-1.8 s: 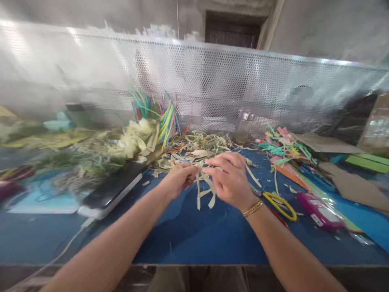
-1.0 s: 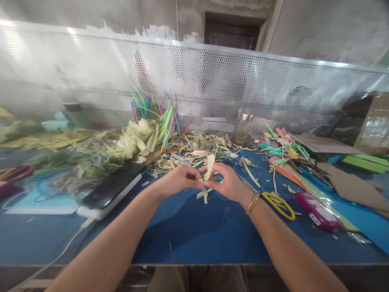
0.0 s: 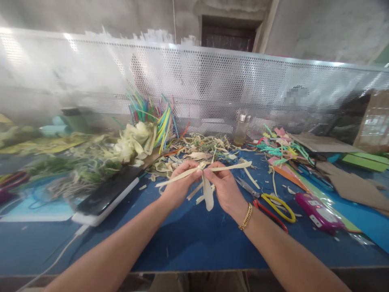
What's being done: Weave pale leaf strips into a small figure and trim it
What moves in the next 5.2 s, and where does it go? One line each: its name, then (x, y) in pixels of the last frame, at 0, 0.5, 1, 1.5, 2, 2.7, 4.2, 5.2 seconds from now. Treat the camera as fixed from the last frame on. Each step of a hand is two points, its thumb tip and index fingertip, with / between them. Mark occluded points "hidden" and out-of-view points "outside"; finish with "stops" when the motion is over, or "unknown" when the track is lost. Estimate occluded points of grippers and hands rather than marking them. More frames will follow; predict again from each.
woven pale leaf strips: (203, 168) (203, 167) (193, 165) (204, 170) (204, 172) (202, 166) (204, 169) (204, 169)
left hand: (202, 171)/(199, 170) (205, 173)/(199, 170) (192, 161)/(186, 162) (204, 173)/(201, 172) (206, 175)/(202, 173) (198, 167)/(196, 165) (205, 171)/(204, 168) (204, 173)/(202, 171)
right hand: (205, 171)/(209, 175) (204, 171)/(207, 176) (201, 176)/(196, 174) (212, 169)/(211, 164) (207, 173)/(206, 178) (209, 168)/(207, 174) (206, 174)/(213, 186) (205, 170)/(207, 175)

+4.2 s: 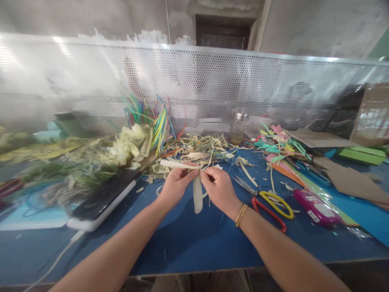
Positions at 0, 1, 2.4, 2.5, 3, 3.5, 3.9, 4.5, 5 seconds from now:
woven pale leaf strips: (200, 170) (200, 169) (207, 183) (204, 179) (205, 203) (207, 207) (201, 170) (195, 168) (190, 166)
left hand: (201, 171)/(200, 169) (200, 173)/(198, 171) (203, 186)/(206, 183) (202, 182)/(205, 179) (210, 201)/(209, 206) (214, 210)/(219, 220) (203, 175)/(202, 173) (198, 171)/(195, 172) (192, 164)/(190, 170)
right hand: (203, 174)/(209, 186) (201, 171)/(204, 176) (226, 152)/(226, 156) (221, 153)/(223, 152) (195, 181)/(198, 181) (201, 169)/(205, 170) (220, 157)/(221, 163) (202, 175)/(203, 182) (200, 179)/(201, 188)

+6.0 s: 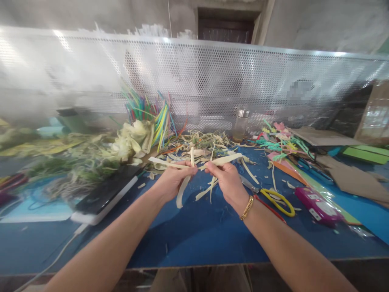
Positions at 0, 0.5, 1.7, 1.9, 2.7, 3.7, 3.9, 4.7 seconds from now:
woven pale leaf strips: (198, 168) (204, 171) (203, 170) (203, 170) (203, 168) (197, 174) (200, 167) (210, 165)
left hand: (200, 170)/(194, 173) (202, 174)/(207, 171) (204, 174)/(201, 179) (205, 175)/(199, 180) (202, 172)/(203, 172) (200, 176)/(196, 177) (200, 170)/(198, 170) (209, 179)/(211, 173)
right hand: (206, 163)/(206, 169) (220, 155)/(220, 166) (203, 165)/(207, 173) (206, 164)/(210, 171) (206, 162)/(208, 166) (199, 172)/(204, 178) (204, 164)/(209, 175) (211, 160)/(216, 163)

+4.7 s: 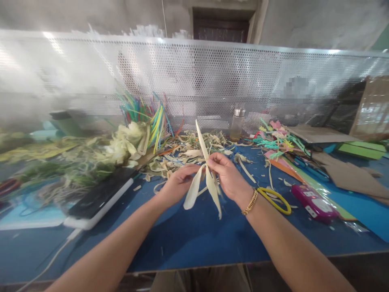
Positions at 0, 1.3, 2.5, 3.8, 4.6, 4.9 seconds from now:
woven pale leaf strips: (205, 165) (201, 173) (195, 169) (198, 172) stops
left hand: (204, 179)/(207, 173) (204, 180)/(204, 179) (195, 166)/(198, 169) (199, 175)/(198, 173) (203, 178)/(200, 177) (203, 178)/(199, 177)
right hand: (206, 160)/(211, 163) (198, 167)/(200, 170) (198, 177)/(203, 173) (203, 172)/(204, 174) (206, 171)/(207, 175) (201, 173)/(203, 176)

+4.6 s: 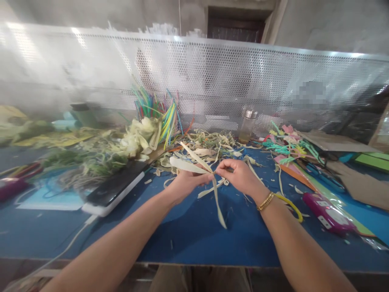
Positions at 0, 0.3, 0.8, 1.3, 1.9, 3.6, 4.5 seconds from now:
woven pale leaf strips: (212, 173) (212, 172) (218, 166) (218, 168) (212, 173) (205, 162) (202, 162)
left hand: (215, 177)/(211, 176) (214, 177)/(210, 176) (213, 175)/(210, 175) (206, 169)/(208, 168) (215, 179)/(215, 178) (208, 166)/(207, 165) (203, 163)/(199, 167)
right hand: (217, 171)/(217, 175) (213, 172)/(213, 175) (218, 166)/(220, 168) (220, 169)/(220, 170) (219, 164)/(221, 158) (208, 170)/(207, 174) (203, 180)/(204, 187)

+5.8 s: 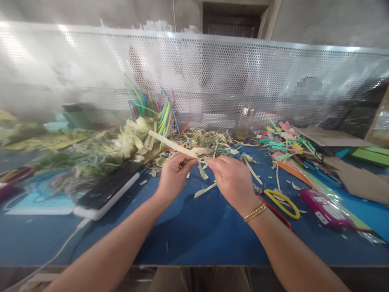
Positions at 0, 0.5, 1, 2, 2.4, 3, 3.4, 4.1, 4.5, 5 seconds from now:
woven pale leaf strips: (198, 159) (202, 163) (205, 162) (198, 175) (197, 180) (194, 183) (196, 182) (205, 165) stops
left hand: (196, 161)/(196, 164) (203, 165)/(202, 166) (206, 169)/(206, 165) (203, 169)/(196, 172) (202, 174)/(198, 174) (202, 174)/(198, 174) (201, 173)/(197, 174) (205, 168)/(203, 171) (209, 175)/(203, 170) (201, 174)/(202, 171)
right hand: (212, 165)/(205, 165) (208, 166)/(206, 169) (209, 166)/(210, 169) (204, 174)/(201, 177) (203, 180)/(195, 181) (200, 181)/(194, 186) (198, 182)/(199, 188) (207, 166)/(207, 165) stops

